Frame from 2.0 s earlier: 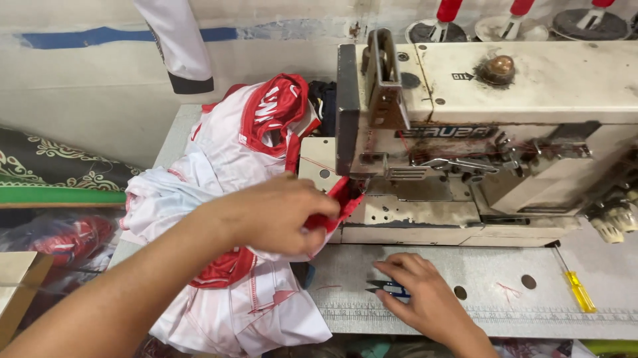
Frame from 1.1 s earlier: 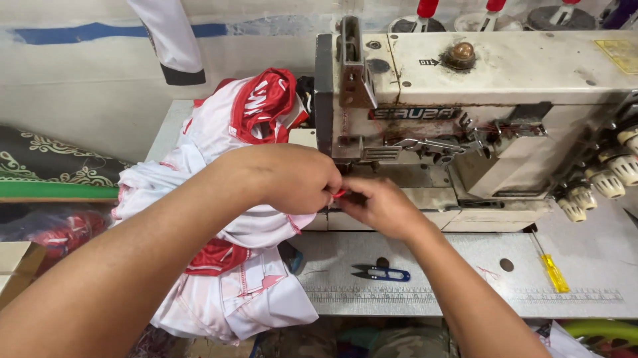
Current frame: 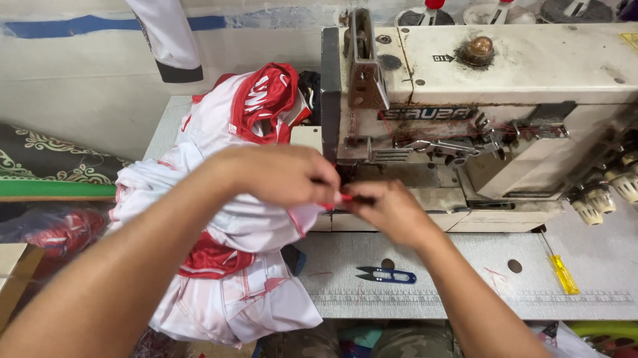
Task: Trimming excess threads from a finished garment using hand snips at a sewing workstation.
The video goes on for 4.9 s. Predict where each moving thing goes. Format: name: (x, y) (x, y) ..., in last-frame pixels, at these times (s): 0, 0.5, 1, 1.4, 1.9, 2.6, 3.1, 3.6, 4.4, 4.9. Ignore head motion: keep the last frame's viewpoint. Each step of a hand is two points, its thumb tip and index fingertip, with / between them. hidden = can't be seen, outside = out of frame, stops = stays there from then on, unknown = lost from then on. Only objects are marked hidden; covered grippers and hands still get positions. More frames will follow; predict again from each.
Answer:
white jersey with red cuffs: (237, 217) (189, 200) (195, 197) (231, 213) (186, 193) (231, 224) (186, 196) (217, 187) (199, 186) (201, 185)
left hand: (332, 197)/(336, 211) (308, 211)/(312, 212) (310, 200)/(311, 194) (304, 191)/(314, 192) (316, 218)/(322, 220) (304, 188)/(309, 183) (329, 192)/(337, 196) (211, 194)/(226, 167) (328, 234)/(322, 219) (331, 222)/(331, 205)
right hand: (345, 216)/(337, 203) (340, 250)/(335, 239) (344, 231)/(339, 221) (343, 211)/(339, 205) (342, 247)/(337, 242) (345, 217)/(339, 215) (335, 214)/(335, 212) (338, 203)/(336, 193) (351, 242)/(345, 232) (354, 229)/(348, 221)

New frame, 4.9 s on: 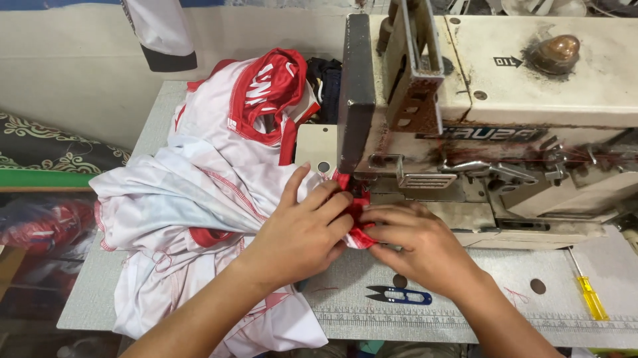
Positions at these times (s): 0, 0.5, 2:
left hand: (342, 239)/(343, 221) (336, 224)/(345, 220) (329, 198)/(341, 182)
right hand: (368, 248)/(362, 239) (389, 258)/(380, 247) (364, 235)/(358, 227)

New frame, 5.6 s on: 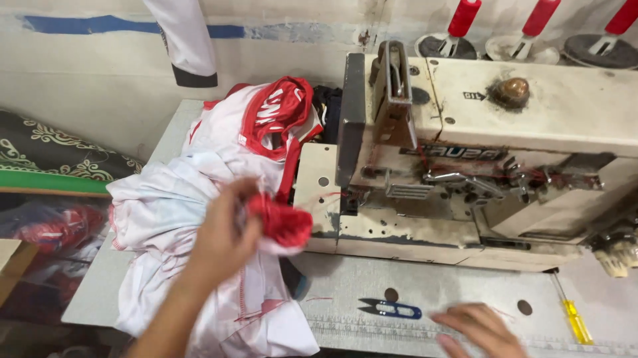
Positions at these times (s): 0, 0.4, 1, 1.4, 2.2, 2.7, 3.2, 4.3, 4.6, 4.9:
white jersey with red cuffs: (184, 204) (192, 210) (192, 213) (190, 213) (188, 212) (189, 213) (176, 225) (210, 232) stops
blue thread snips: (393, 309) (386, 292) (339, 276) (333, 269) (328, 280) (335, 289) (331, 329) (390, 308) (352, 327) (349, 323)
left hand: (258, 217)/(261, 188) (297, 305)/(308, 294) (299, 312)/(307, 303) (297, 311)/(307, 304) (293, 315)/(304, 303) (291, 316)/(301, 306) outside/(295, 355) (290, 337)/(291, 331) (279, 340)/(294, 332) (254, 336)/(265, 337)
right hand: (420, 335)/(414, 305) (398, 297)/(392, 292) (340, 280)/(341, 278) (337, 271)/(337, 270) (332, 291)/(331, 275) (336, 295)/(332, 283) outside/(322, 314) (378, 311)/(382, 296) (339, 336)/(340, 304) (334, 319)/(343, 336)

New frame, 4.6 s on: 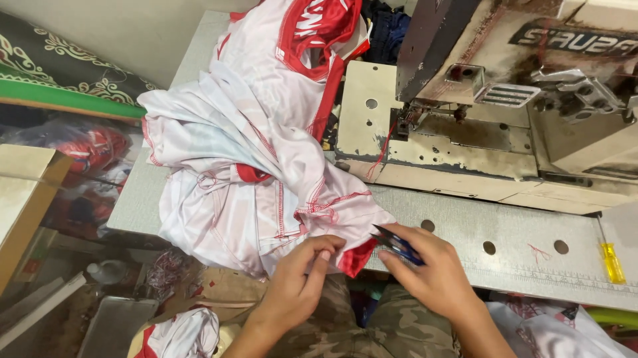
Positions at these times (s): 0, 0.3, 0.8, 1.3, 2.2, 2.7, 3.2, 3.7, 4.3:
white jersey with red cuffs: (254, 147) (250, 148) (248, 149) (245, 151) (263, 145) (250, 144) (236, 152) (234, 152) (229, 154)
blue thread snips: (399, 246) (396, 242) (396, 244) (373, 268) (437, 251) (378, 275) (363, 275) (361, 264) (353, 296)
left hand: (326, 253)/(337, 248) (301, 248)/(311, 250) (310, 263)/(320, 259) (309, 259)/(319, 257) (338, 284)/(344, 271) (316, 276)/(314, 259) (296, 292)/(294, 286) (293, 290)/(294, 290) (284, 291)/(283, 289)
right hand: (381, 255)/(382, 227) (376, 240)/(384, 256) (382, 248)/(383, 249) (363, 277)/(368, 264) (402, 254)/(417, 247) (340, 283)/(371, 283) (333, 281)/(339, 275) (330, 274)/(331, 275) (337, 306)/(339, 284)

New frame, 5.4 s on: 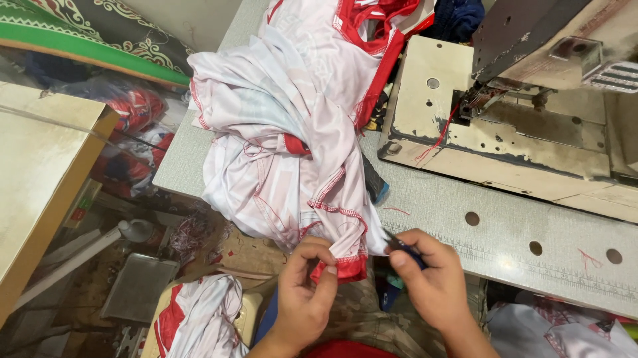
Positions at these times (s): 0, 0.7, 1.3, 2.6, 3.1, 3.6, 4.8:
white jersey with red cuffs: (291, 119) (293, 117) (288, 114) (290, 38) (336, 96) (326, 151) (300, 138)
blue thread snips: (404, 250) (382, 263) (547, 234) hidden (551, 230) stops
left hand: (331, 267)/(332, 263) (301, 236)/(303, 234) (332, 241)/(331, 231) outside outside (371, 111)/(378, 78) (306, 296)/(300, 287)
right hand: (389, 258)/(391, 251) (350, 273)/(372, 269) (531, 243)/(550, 225) (569, 236)/(576, 220) (412, 259)/(421, 260) (411, 230)/(426, 244) (406, 295)/(392, 267)

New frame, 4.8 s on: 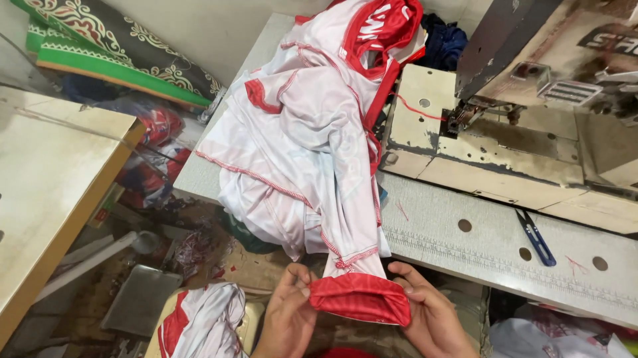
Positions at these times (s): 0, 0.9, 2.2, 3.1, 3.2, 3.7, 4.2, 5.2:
white jersey with red cuffs: (309, 149) (300, 148) (321, 119) (330, 101) (329, 98) (333, 94) (339, 91) (349, 121)
left hand: (311, 292)/(305, 283) (304, 308)/(301, 310) (419, 121)/(428, 123) (441, 117)/(443, 114) (446, 116)/(443, 119) (448, 111)/(465, 109) (457, 109)/(474, 101) (424, 101)/(421, 92)
right hand: (404, 295)/(391, 269) (368, 306)/(367, 299) (422, 192)/(421, 179) (463, 154)/(461, 153) (464, 153)/(460, 153) (465, 159)/(460, 155) (466, 157)/(461, 158) (465, 153)/(459, 140)

